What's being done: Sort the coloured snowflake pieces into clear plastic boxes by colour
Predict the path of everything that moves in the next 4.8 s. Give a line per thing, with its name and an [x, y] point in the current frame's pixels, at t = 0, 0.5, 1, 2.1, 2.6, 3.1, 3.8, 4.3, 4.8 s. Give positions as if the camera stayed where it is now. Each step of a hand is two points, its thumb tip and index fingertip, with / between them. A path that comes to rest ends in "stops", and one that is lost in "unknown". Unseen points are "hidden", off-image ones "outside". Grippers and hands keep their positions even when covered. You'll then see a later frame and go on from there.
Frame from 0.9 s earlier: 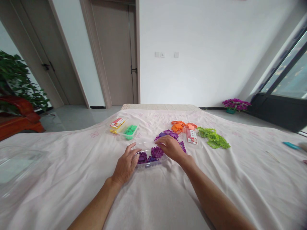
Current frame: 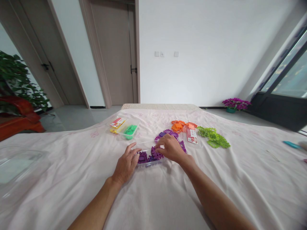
purple lattice snowflake piece: hidden hidden [180, 151] [182, 148] [158, 141] [152, 152] [152, 152] [156, 150] [156, 150]
left hand: [138, 154]/[142, 150] [138, 155]/[142, 151] [138, 155]/[142, 151] [138, 155]/[142, 149] [138, 155]/[141, 149] [142, 158]/[145, 150] [144, 160]/[145, 162] [145, 160]/[144, 163] [145, 163]/[150, 156]
right hand: [157, 150]/[156, 149] [158, 155]/[156, 151] [180, 142]/[178, 140] [183, 154]/[181, 149] [160, 143]/[158, 135] [155, 152]/[149, 154] [154, 152]/[147, 149] [161, 144]/[155, 142] [190, 155]/[183, 145]

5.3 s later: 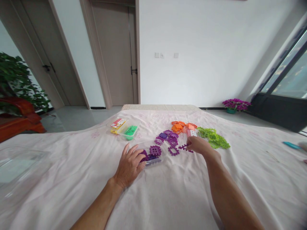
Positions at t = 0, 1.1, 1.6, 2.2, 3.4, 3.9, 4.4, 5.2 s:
purple snowflake piece: [186, 148] [153, 150] [152, 149] [152, 150] [156, 151] hidden hidden hidden
purple open-frame snowflake piece: [174, 151] [174, 151] [174, 151] [174, 151] [171, 141] [155, 151] stops
left hand: [145, 162]/[147, 158] [146, 163]/[147, 159] [146, 163]/[147, 159] [146, 164]/[148, 157] [142, 159]/[144, 150] [142, 159]/[144, 151] [142, 159]/[144, 151] [144, 161]/[142, 146]
right hand: [189, 147]/[188, 145] [155, 155]/[152, 156] [149, 156]/[154, 161] [150, 153]/[155, 159] [171, 137]/[172, 136] [158, 145]/[158, 146] [160, 142]/[159, 144] [172, 143]/[173, 139]

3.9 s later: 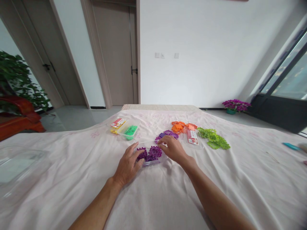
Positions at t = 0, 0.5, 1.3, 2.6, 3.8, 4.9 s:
purple snowflake piece: hidden hidden [172, 140] [159, 152] hidden hidden
left hand: [142, 159]/[144, 151] [142, 160]/[144, 151] [144, 161]/[142, 146] [148, 166]/[148, 158] [144, 161]/[144, 155] [143, 158]/[142, 153]
right hand: [159, 145]/[158, 146] [161, 142]/[159, 145] [172, 143]/[174, 139] [170, 142]/[167, 139] [166, 143]/[166, 141] [168, 139]/[165, 136]

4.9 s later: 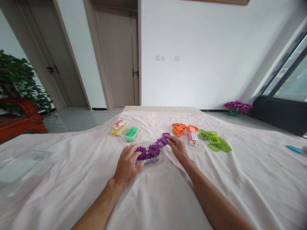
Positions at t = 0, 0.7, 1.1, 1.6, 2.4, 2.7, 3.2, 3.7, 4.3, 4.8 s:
purple snowflake piece: [162, 142] [152, 149] [153, 149] [154, 150] [154, 150] hidden hidden hidden hidden hidden
purple lattice snowflake piece: hidden [173, 139] [173, 139] [174, 139] [168, 138] [157, 147] [154, 150] [157, 149] stops
solid purple snowflake piece: hidden [173, 141] [173, 141] [173, 141] [173, 141] [173, 141] [173, 141] [173, 141] [172, 141] [156, 141]
left hand: [143, 160]/[143, 154] [144, 161]/[142, 152] [146, 164]/[148, 157] [144, 161]/[141, 146] [144, 163]/[142, 150] [144, 163]/[142, 150] [144, 163]/[142, 150] [144, 163]/[142, 150] [145, 164]/[143, 151] [145, 163]/[140, 145]
right hand: [169, 141]/[166, 137] [157, 152]/[150, 153] [163, 151]/[154, 153] [176, 143]/[175, 138] [169, 143]/[170, 137] [160, 150]/[158, 140] [155, 153]/[155, 156] [171, 141]/[169, 138] [173, 145]/[174, 145] [160, 147]/[159, 140]

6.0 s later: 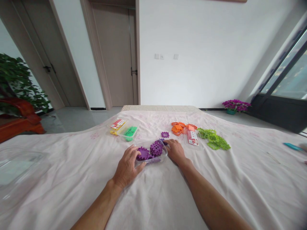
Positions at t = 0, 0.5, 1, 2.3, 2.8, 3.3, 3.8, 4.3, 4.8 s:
dark indigo snowflake piece: [165, 142] [164, 143] [165, 144] [156, 146] stops
small purple snowflake piece: hidden hidden hidden hidden [166, 145] [165, 136] [148, 151] [143, 152] [143, 152]
left hand: [143, 162]/[142, 156] [143, 161]/[143, 152] [143, 161]/[143, 153] [143, 161]/[143, 152] [143, 161]/[143, 152] [143, 161]/[143, 150] [143, 161]/[143, 147] [143, 161]/[143, 153] [143, 161]/[142, 154]
right hand: [165, 146]/[163, 142] [165, 146]/[161, 141] [165, 146]/[162, 141] [166, 144]/[164, 137] [164, 147]/[163, 144] [165, 140]/[166, 136] [149, 151]/[149, 142] [169, 143]/[169, 137] [168, 140]/[167, 137]

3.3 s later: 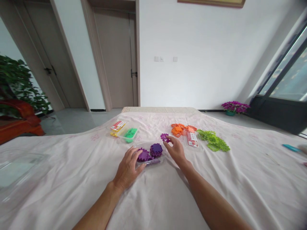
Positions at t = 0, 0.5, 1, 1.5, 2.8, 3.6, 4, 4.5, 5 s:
clear plastic lid with red and white label: [192, 139] [192, 139] [192, 139] [192, 139] [192, 139] [192, 139] [192, 139] [190, 136] [153, 146]
small purple snowflake piece: [165, 137] [148, 152] [143, 153] [143, 153] hidden hidden hidden hidden hidden
square purple snowflake piece: [165, 136] [165, 136] [165, 136] [165, 136] [163, 136] [155, 146] [156, 147] [156, 147] hidden
left hand: [143, 163]/[143, 151] [143, 163]/[143, 148] [143, 163]/[143, 155] [143, 163]/[142, 156] [143, 162]/[143, 151] [143, 162]/[143, 150] [142, 161]/[140, 147] [141, 161]/[140, 147] [140, 159]/[136, 145]
right hand: [165, 142]/[166, 137] [149, 153]/[149, 144] [169, 144]/[169, 139] [168, 142]/[167, 139] [164, 141]/[163, 133] [160, 146]/[157, 145] [184, 140]/[193, 132] [185, 141]/[193, 133] [160, 159]/[154, 140]

